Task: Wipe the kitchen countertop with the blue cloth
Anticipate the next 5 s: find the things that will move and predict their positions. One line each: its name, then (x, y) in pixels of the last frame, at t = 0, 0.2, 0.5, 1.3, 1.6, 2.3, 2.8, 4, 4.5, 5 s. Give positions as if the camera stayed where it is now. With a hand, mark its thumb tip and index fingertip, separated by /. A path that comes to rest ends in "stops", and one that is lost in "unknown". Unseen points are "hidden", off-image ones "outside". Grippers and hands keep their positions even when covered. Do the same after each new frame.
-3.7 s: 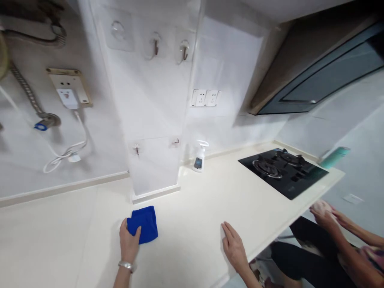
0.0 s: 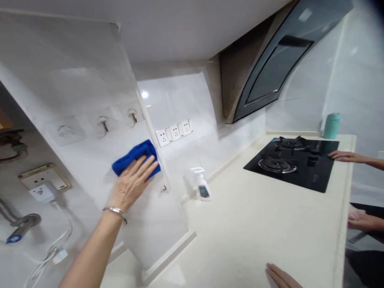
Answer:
blue cloth: (137, 158) (121, 157) (121, 155) (160, 242) (168, 214) (179, 233) (183, 217) (109, 231) (83, 176) (105, 168)
left hand: (153, 176)/(150, 165) (135, 170)/(131, 155) (140, 172)/(130, 148) (160, 253)/(170, 236) (166, 226)/(178, 212) (177, 247)/(188, 231) (180, 228)/(191, 215) (107, 229)/(105, 221) (89, 177)/(57, 172) (133, 173)/(110, 154)

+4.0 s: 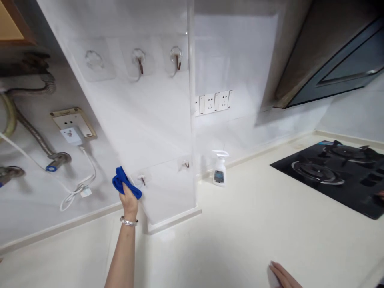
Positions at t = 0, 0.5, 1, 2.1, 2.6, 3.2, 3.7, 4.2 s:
blue cloth: (125, 184) (107, 123) (130, 120) (173, 117) (163, 142) (166, 187) (172, 208) (197, 183)
left hand: (125, 182)/(122, 174) (113, 126)/(80, 111) (158, 135)/(138, 104) (182, 132)/(198, 118) (175, 155)/(176, 133) (174, 192)/(171, 179) (173, 218)/(186, 206) (197, 193)/(210, 182)

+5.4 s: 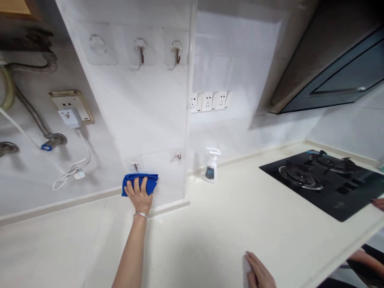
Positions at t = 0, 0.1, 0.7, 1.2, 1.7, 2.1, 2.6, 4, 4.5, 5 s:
blue cloth: (140, 183) (137, 184) (140, 202) (141, 206) (148, 214) (158, 213) (186, 204) (132, 221) (130, 199) (102, 227)
left hand: (149, 187)/(145, 179) (148, 186)/(140, 179) (140, 201)/(130, 198) (147, 210)/(132, 203) (150, 220)/(149, 210) (162, 219)/(161, 209) (189, 213)/(191, 201) (127, 227)/(125, 218) (125, 198)/(125, 195) (91, 223)/(95, 215)

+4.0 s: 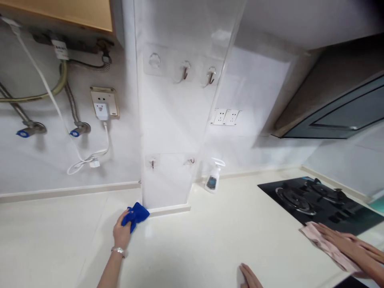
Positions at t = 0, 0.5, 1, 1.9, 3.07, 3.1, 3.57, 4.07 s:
blue cloth: (136, 215) (138, 193) (111, 215) (126, 260) (136, 243) (134, 246) (116, 273) (130, 278)
left hand: (130, 220)/(130, 211) (134, 191)/(133, 188) (101, 208)/(105, 203) (109, 243)/(112, 241) (130, 218)/(128, 216) (128, 220)/(126, 218) (94, 255)/(94, 250) (126, 253)/(125, 245)

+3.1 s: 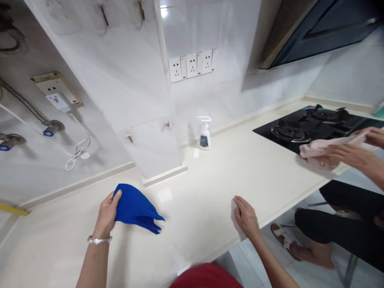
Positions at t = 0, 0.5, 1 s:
blue cloth: (136, 207) (135, 227) (144, 227)
left hand: (123, 192)/(124, 191) (114, 221)/(114, 218) (134, 213)/(134, 209)

